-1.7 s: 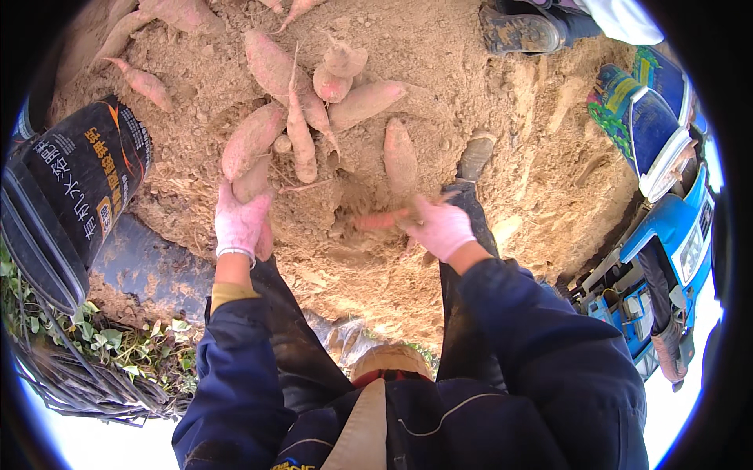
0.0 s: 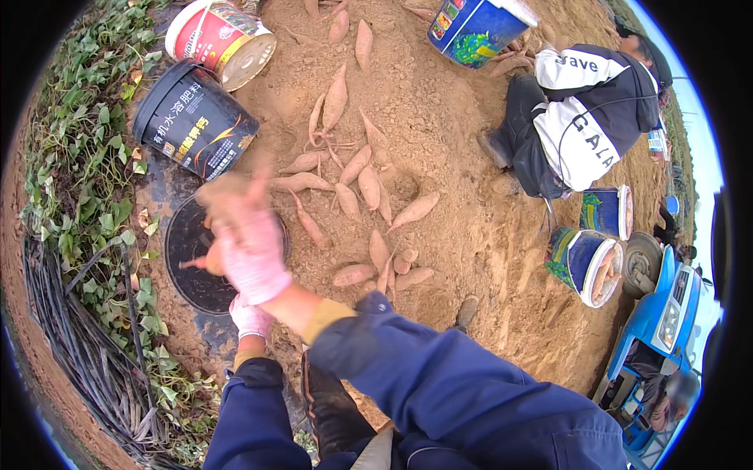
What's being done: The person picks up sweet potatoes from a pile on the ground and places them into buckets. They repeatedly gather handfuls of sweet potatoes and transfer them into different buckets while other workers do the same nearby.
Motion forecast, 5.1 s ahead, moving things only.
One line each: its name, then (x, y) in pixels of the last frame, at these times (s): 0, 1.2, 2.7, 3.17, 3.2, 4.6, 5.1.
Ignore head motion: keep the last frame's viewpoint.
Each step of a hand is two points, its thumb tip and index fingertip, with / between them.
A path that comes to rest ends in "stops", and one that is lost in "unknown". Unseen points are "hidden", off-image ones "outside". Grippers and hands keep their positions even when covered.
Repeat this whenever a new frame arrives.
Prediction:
black plastic bucket: (221, 253) (221, 253) (221, 253) (225, 258) (224, 258) (232, 241) (232, 241)
large bunch of sweet potatoes: (386, 270) (397, 292) (203, 262) (222, 240) (223, 240) hidden hidden
handful of tapered sweet potatoes: (415, 211) (415, 211) (415, 211) (415, 211) (415, 211) (408, 222) (360, 169)
left hand: (267, 294)/(256, 278) (390, 278)/(383, 279) (178, 260)/(190, 256) (264, 297)/(252, 274) (264, 297)/(252, 274) (355, 279)/(343, 280) (295, 209)/(293, 212)
right hand: (227, 229)/(210, 212) (423, 285)/(426, 270) (214, 275)/(238, 265) (416, 255)/(413, 255) (419, 255)/(417, 256) (425, 229)/(417, 218) (363, 184)/(372, 173)

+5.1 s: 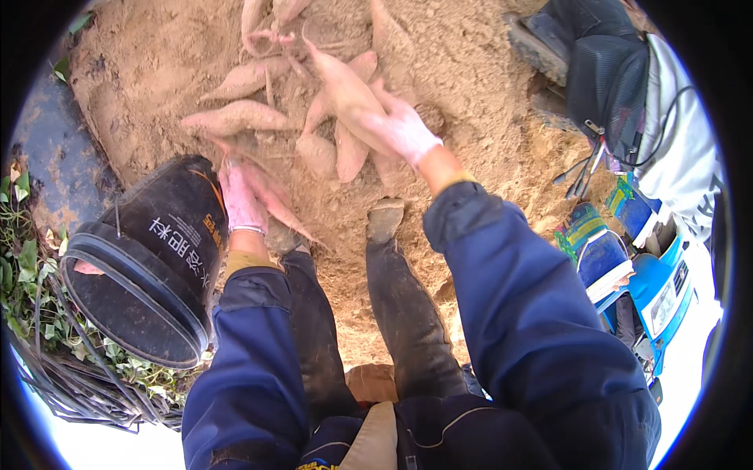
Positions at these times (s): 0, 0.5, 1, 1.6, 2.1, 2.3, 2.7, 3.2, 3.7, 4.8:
black plastic bucket: (147, 261) (147, 261) (147, 261) (147, 261) (147, 261) (147, 261) (147, 261) (147, 261) (147, 261) (167, 239)
slender pink sweet potato: (259, 182) (303, 143) (278, 256) hidden hidden hidden hidden hidden hidden hidden
handful of tapered sweet potatoes: (351, 96) (356, 109) (343, 249) (113, 306) (113, 306) (113, 306) (113, 306) (113, 306) (113, 306) hidden
pair of long sweet potatoes: (239, 110) (239, 110) (239, 110) (239, 110) (239, 110) (254, 109) (296, 118) (343, 221) (148, 331) hidden
large pointed sweet potato: (391, 35) (391, 35) (391, 35) (391, 35) (391, 35) (391, 35) (391, 12) (394, 177) (125, 465) (111, 299)
left hand: (235, 160)/(237, 152) (332, 151)/(303, 105) (304, 297)/(271, 235) (98, 335)/(102, 317) (273, 154)/(248, 104) (253, 125)/(250, 59) (315, 150)/(266, 79) (367, 261)/(301, 189) (153, 374)/(144, 341) (137, 263)/(132, 258)
right hand: (353, 125)/(371, 92) (374, 104)/(370, 99) (369, 282)/(339, 241) (202, 346)/(188, 315) (308, 139)/(319, 140) (358, 66)/(354, 92) (358, 30)/outside (402, 171)/(395, 165) outside (159, 340)/(127, 333)

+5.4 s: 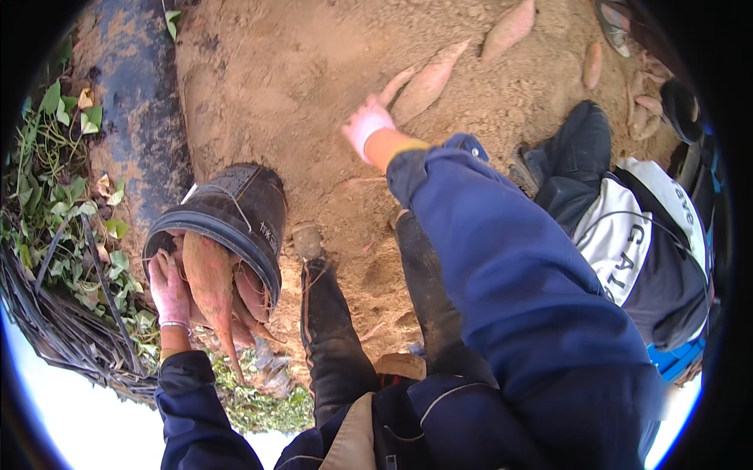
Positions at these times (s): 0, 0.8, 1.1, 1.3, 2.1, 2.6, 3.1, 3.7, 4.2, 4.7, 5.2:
large pointed sweet potato: (209, 280) (224, 269) (221, 271) (216, 274) (205, 286) hidden hidden hidden hidden hidden hidden
cluster of sweet potatoes with roots: (421, 87) (428, 122) (396, 144) (403, 147) (567, 186) (592, 144) hidden hidden hidden hidden hidden
left hand: (170, 259)/(161, 250) (177, 249)/(168, 240) (173, 252)/(166, 247) (172, 252)/(163, 244) (136, 187)/(103, 153) unknown
right hand: (367, 147)/(351, 129) (445, 152)/(440, 137) (358, 184)/(358, 173) (367, 188)/(368, 181) (546, 260)/(549, 243) (545, 252)/(545, 210) unknown

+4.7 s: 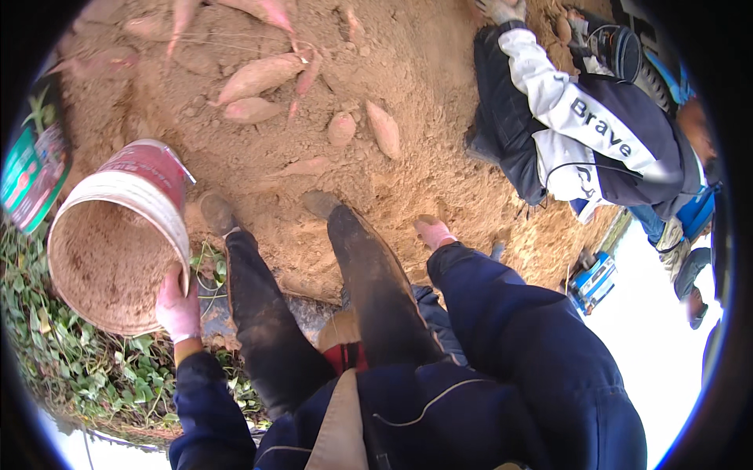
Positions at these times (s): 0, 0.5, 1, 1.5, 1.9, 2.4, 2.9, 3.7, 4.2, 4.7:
thin dirt-covered sweet potato: (306, 168) (306, 168) (299, 150) (237, 141) (91, 403) hidden hidden hidden hidden hidden
pair of short sweet potatoes: (368, 129) (368, 129) (384, 125) (339, 143) (128, 332) hidden hidden hidden hidden hidden
cluster of sweet potatoes on a stem: (264, 76) (264, 76) (264, 76) (264, 76) (264, 76) (264, 76) (264, 76) (247, 80) (300, 49) (103, 116)
left hand: (191, 280)/(176, 264) (300, 196)/(301, 163) (314, 183)/(296, 163) (301, 175)/(296, 155) (121, 352)/(115, 335) (236, 288)/(215, 260) (313, 237)/(306, 214) (329, 231)/(319, 207) (332, 228)/(322, 208) (305, 199)/(285, 182)
right hand: (413, 223)/(415, 221) (389, 210)/(392, 210) (385, 154)/(405, 125) (333, 178)/(340, 132) (175, 373)/(127, 296) (339, 139)/(349, 126) (336, 139)/(342, 130) (279, 104)/(289, 68) (322, 99)/(341, 73) (124, 257)/(126, 219)

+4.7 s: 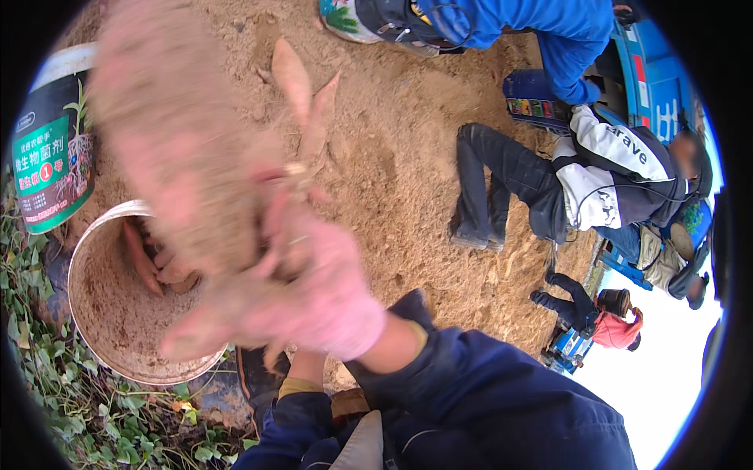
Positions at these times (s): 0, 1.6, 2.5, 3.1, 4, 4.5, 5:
cluster of sweet potatoes on a stem: (188, 147) (175, 264) (175, 264) (175, 264) hidden hidden hidden
small oval sweet potato: hidden (279, 200) (158, 282) (160, 300) stops
thick pink sweet potato: (319, 115) (319, 115) (319, 115) (315, 133) (161, 262) stops
small tapered sweet potato: hidden hidden hidden hidden (298, 197) (219, 48) (222, 83)
bunch of long pink sweet potatoes: hidden (237, 81) (237, 81) (237, 81) (237, 81) (229, 90) (225, 117)
left hand: (328, 278)/(313, 261) (337, 289)/(328, 271) (334, 283)/(334, 264) (337, 285)/(328, 267) (336, 287)/(324, 267) (324, 274)/(313, 255) (312, 259)/(309, 247)
right hand: (221, 282)/(242, 245) (271, 206)/(272, 179) (180, 271)/(175, 209) (301, 163)/(332, 129) (318, 201)/(304, 178) (238, 71)/(249, 41) (228, 112)/(252, 81)

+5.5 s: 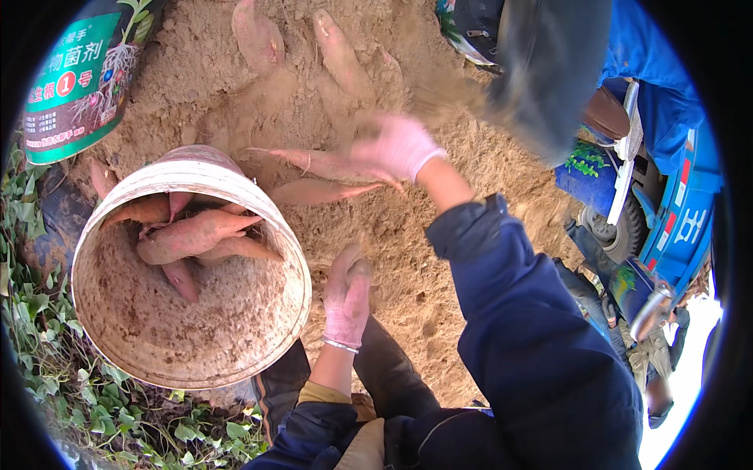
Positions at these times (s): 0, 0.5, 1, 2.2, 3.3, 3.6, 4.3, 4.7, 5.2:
red and white bucket: (192, 268) (192, 268) (192, 268) (192, 268) (188, 261) (183, 263) (195, 263) (183, 257) (182, 253)
bunch of long pink sweet potatoes: (329, 164) (329, 164) (329, 164) (422, 247) (200, 291) (200, 301) (159, 325) (122, 326) (131, 323)
long orange sweet potato: hidden hidden hidden hidden (353, 254) (163, 288) (171, 274) (180, 278) (185, 277)
pale tapered sweet potato: hidden hidden hidden hidden (349, 129) (349, 129) (230, 417) (125, 243) (127, 250)
left hand: (359, 266)/(353, 245) (349, 265)/(346, 249) (330, 266)/(326, 261) (390, 285)/(353, 221) (95, 218)/(92, 193) (90, 219)/(88, 199) (107, 230)/(103, 193) (117, 255)/(106, 214) (117, 261)/(106, 217)
right hand: (348, 161)/(350, 114) (355, 102)/(368, 65) (343, 74)/(368, 56) (411, 318)/(398, 229) (367, 345)/(381, 274) (280, 266)/(271, 207) (299, 431)/(276, 340) (252, 45)/(286, 26) unknown

